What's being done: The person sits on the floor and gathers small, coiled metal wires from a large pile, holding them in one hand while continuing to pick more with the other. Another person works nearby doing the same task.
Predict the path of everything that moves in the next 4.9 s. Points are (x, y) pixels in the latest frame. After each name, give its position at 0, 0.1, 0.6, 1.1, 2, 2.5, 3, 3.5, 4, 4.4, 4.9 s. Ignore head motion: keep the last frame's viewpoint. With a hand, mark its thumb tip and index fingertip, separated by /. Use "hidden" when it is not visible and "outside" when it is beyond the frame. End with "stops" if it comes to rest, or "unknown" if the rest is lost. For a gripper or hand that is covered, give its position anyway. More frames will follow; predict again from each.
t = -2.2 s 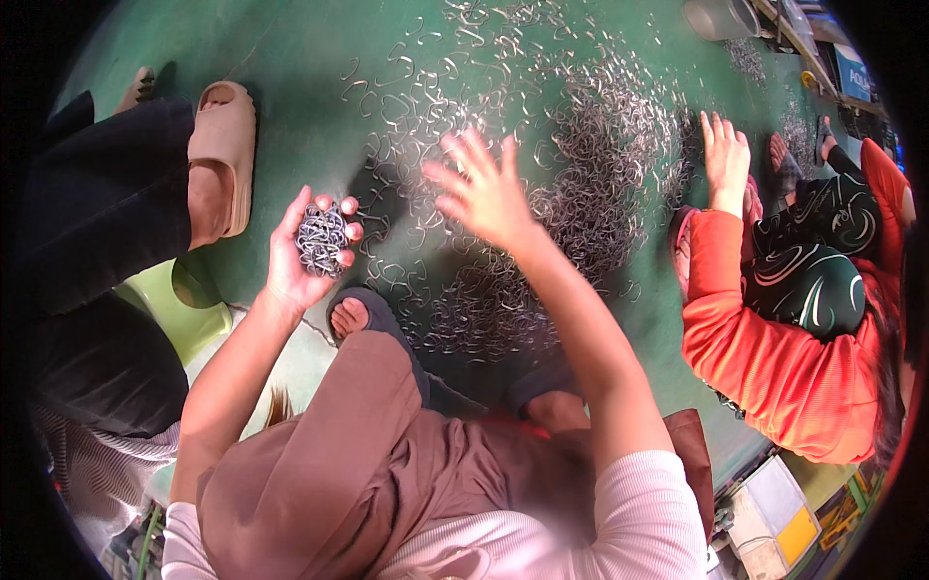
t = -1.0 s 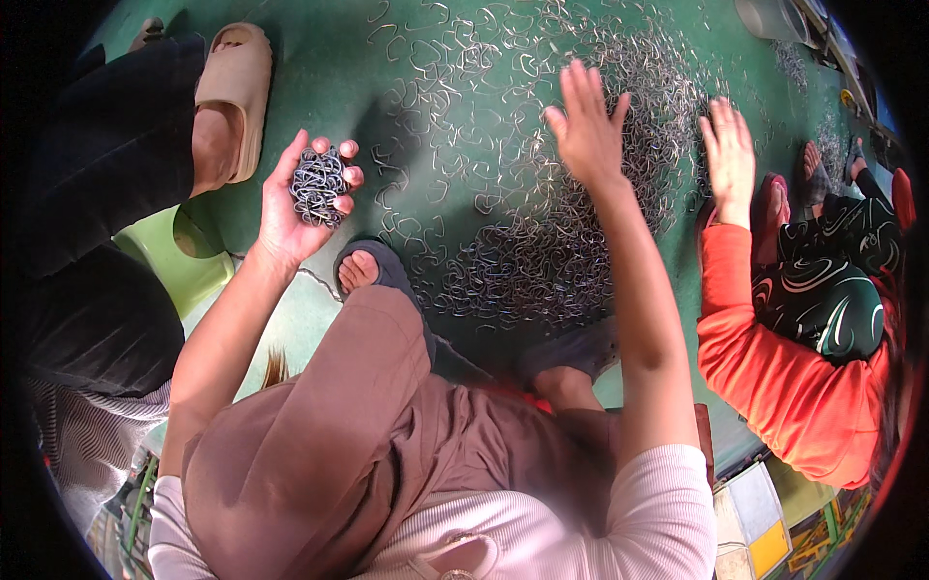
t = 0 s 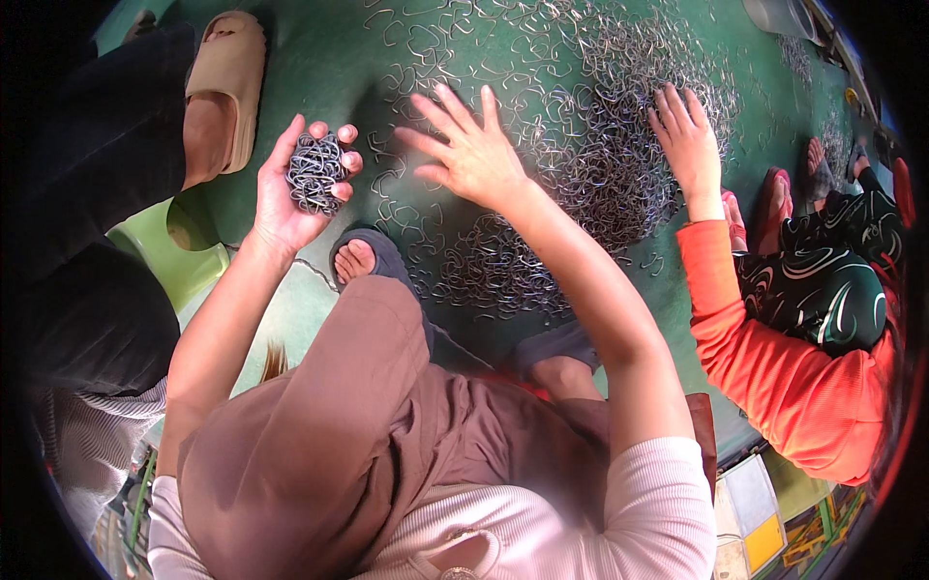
bunch of coiled metal wires: (315, 174) (313, 170) (314, 168) (314, 172) (314, 171) (316, 173) (316, 171) (349, 166) (354, 161) (277, 169) (251, 226)
left hand: (302, 119)/(314, 134) (299, 116)/(311, 132) (300, 115)/(312, 131) (299, 118)/(312, 135) (296, 118)/(311, 135) (299, 118)/(313, 136) (303, 113)/(316, 131) (332, 113)/(353, 131) (341, 104)/(360, 124) (252, 120)/(270, 130) (222, 188)/(236, 195)
right hand: (426, 156)/(411, 117) (437, 146)/(427, 105) (530, 197)/(521, 156) (517, 184)/(527, 139) (564, 113)/(572, 93) (519, 118)/(529, 118) (527, 112)/(534, 100) (492, 118)/(489, 113) (445, 177)/(441, 150) (450, 183)/(431, 145) (486, 186)/(459, 158)

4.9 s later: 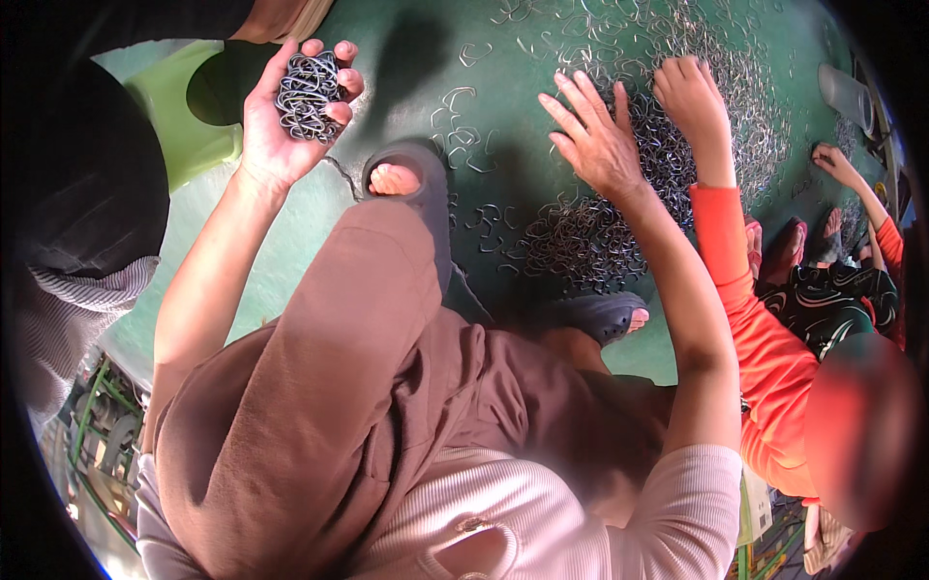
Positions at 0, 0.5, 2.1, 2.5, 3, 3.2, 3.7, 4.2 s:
bunch of coiled metal wires: (309, 96) (273, 158) (293, 174) (272, 166) (353, 99) (398, 71) (404, 24) (415, 10)
pile of loose curved metal wires: (646, 159) (645, 149) (653, 133) (646, 146) (668, 126) (674, 127) (654, 145) (692, 118)
left hand: (291, 44)/(307, 54) (244, 111)/(258, 122) (266, 119)/(281, 135) (250, 106)/(264, 124) (345, 29)/(357, 57) (405, 1)/(417, 32) outside outside
right hand: (549, 143)/(534, 107) (513, 231)/(480, 214) (467, 103)/(453, 63) (451, 205)/(420, 181) (468, 53)/(454, 16) (553, 54)/(553, 18) (651, 73)/(670, 49) (571, 68)/(590, 32)

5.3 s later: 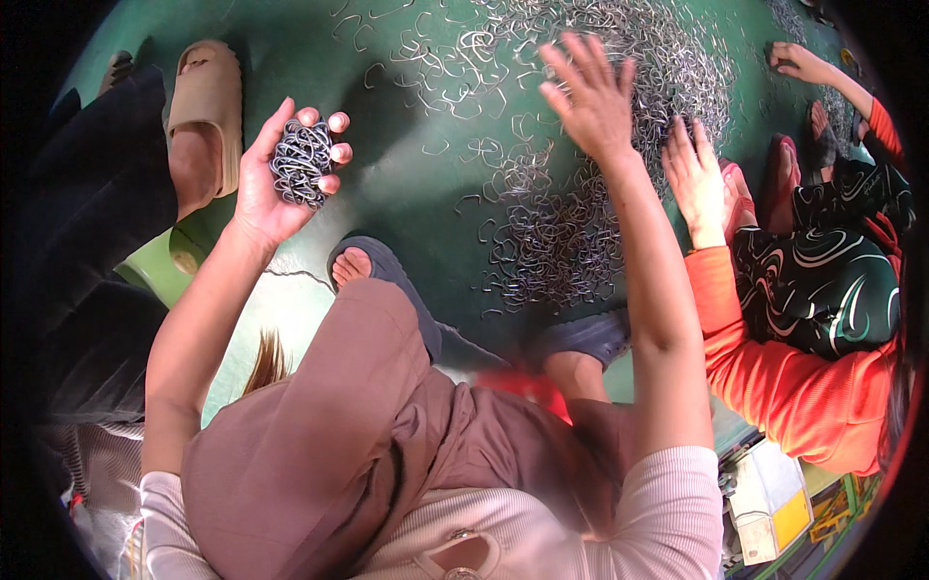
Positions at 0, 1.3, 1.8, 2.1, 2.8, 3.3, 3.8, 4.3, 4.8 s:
bunch of coiled metal wires: (302, 162) (301, 167) (384, 143) (418, 133) (387, 123) (397, 127) (389, 131) (387, 135) (383, 146)
pile of loose curved metal wires: (595, 145) (600, 131) (639, 135) (639, 135) (603, 159) (627, 185) (611, 197) stops
left hand: (292, 101)/(302, 122) (292, 105)/(304, 129) (382, 86)/(399, 114) (430, 85)/(447, 110) (400, 63)/(408, 90) (405, 62)/(416, 89) (397, 68)/(407, 97) (396, 70)/(407, 99) (390, 78)/(401, 107)
right hand: (542, 90)/(547, 51) (596, 85)/(612, 55) (542, 140)/(550, 144) (429, 156)/(445, 139) (571, 204)/(580, 169) (463, 166)/(478, 125) (530, 137)/(561, 110) (533, 251)/(531, 216) (517, 271)/(506, 237)

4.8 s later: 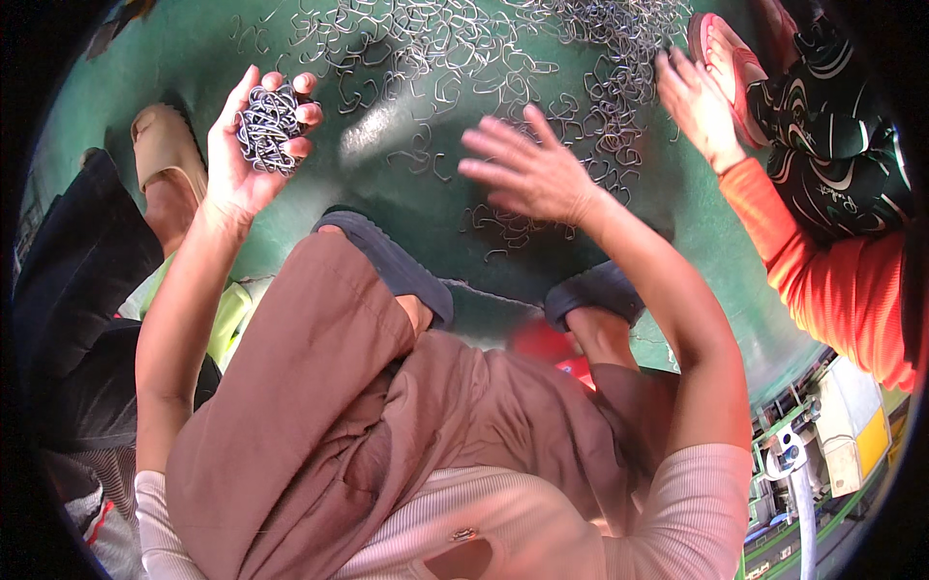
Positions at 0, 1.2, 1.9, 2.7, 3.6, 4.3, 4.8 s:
bunch of coiled metal wires: (270, 128) (266, 132) (246, 140) (276, 133) (229, 136) stops
pile of loose curved metal wires: (552, 87) (539, 75) (549, 40) (549, 40) (519, 5) outside outside
left hand: (254, 71)/(265, 88) (246, 78)/(258, 94) (225, 91)/(235, 104) (258, 83)/(276, 93) (208, 93)/(215, 103) stops
right hand: (497, 202)/(462, 167) (444, 162)/(432, 118) (463, 54)/(467, 44) (296, 133)/(289, 121) (448, 21)/outside outside outside

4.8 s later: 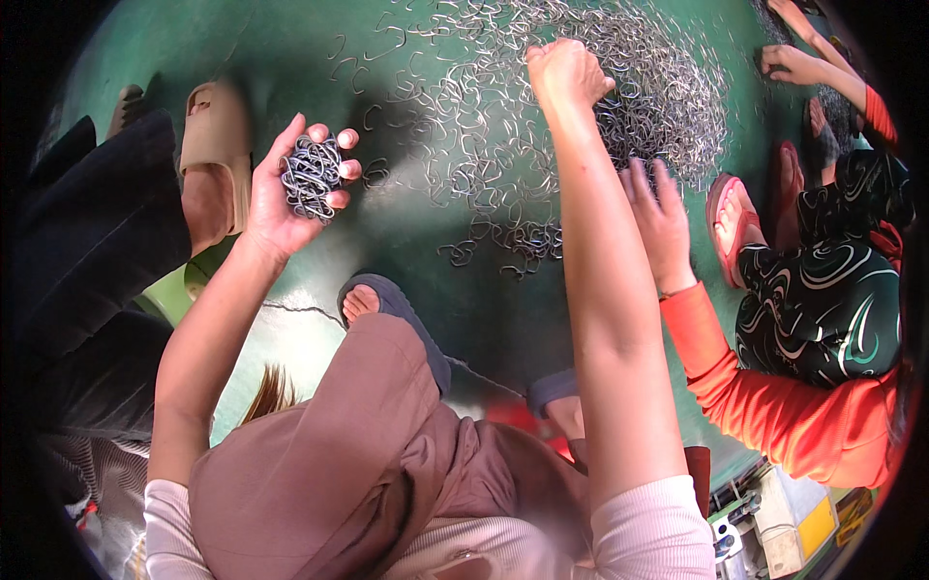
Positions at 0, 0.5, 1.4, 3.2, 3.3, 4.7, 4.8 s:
bunch of coiled metal wires: (312, 177) (351, 170) (344, 192) (329, 202) (335, 193) (368, 178) (370, 178)
pile of loose curved metal wires: (602, 123) (602, 123) (579, 116) (556, 137) (556, 137) (563, 167) (566, 175)
left hand: (301, 117)/(312, 140) (349, 104)/(366, 129) (335, 126)/(349, 157) (323, 158)/(345, 166) (335, 147)/(357, 156) (363, 122)/(372, 144) (367, 123)/(374, 142)
right hand: (533, 51)/(545, 58) (500, 75)/(497, 82) (538, 48)/(558, 24) (335, 203)/(337, 195) (325, 225)/(325, 216) (515, 209)/(545, 177) (478, 237)/(496, 200)

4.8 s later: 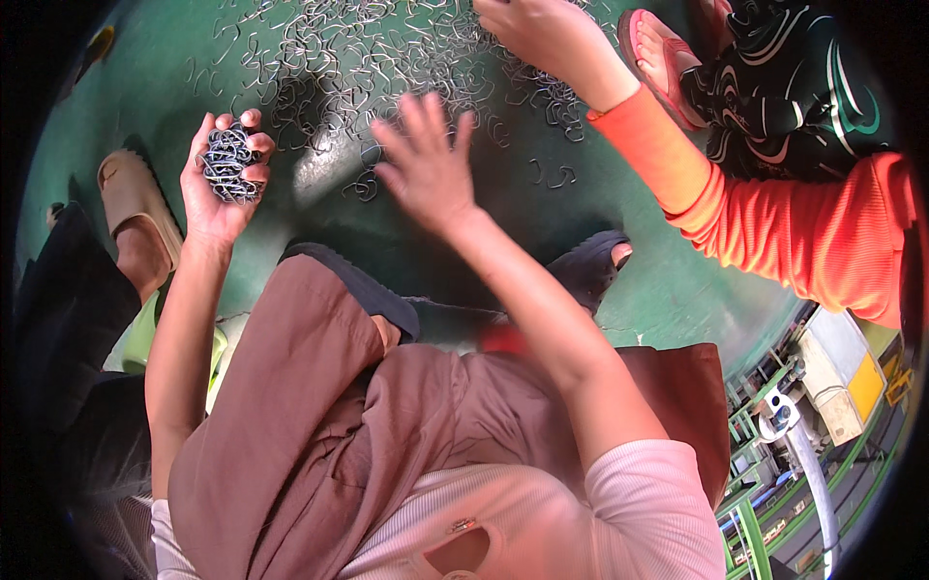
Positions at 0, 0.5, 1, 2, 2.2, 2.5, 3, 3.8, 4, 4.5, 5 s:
bunch of coiled metal wires: (231, 162) (234, 163) (236, 162) (254, 172) (239, 173) (228, 172) (206, 208) (190, 239) (199, 232) (204, 217) (207, 188)
pile of loose curved metal wires: (443, 72) (446, 72) (446, 72) (446, 72) (446, 72) (452, 72) (477, 37) (469, 1) outside outside outside
left hand: (211, 119)/(219, 131) (213, 117)/(221, 130) (221, 115)/(229, 128) (240, 124)/(249, 143) (224, 126)/(231, 143) (210, 124)/(216, 140) (177, 169)/(186, 182) (166, 204)/(172, 218) (169, 198)/(180, 210) (182, 183)/(190, 196) (186, 158)/(193, 169)
right hand: (379, 171)/(378, 127) (586, 128)/(596, 128) (580, 139)/(589, 146) (440, 98)/(439, 93) (476, 96)/(480, 86) (344, 230)/(314, 207) (396, 95)/(383, 62) (324, 22)/outside (223, 128)/(200, 106) outside outside

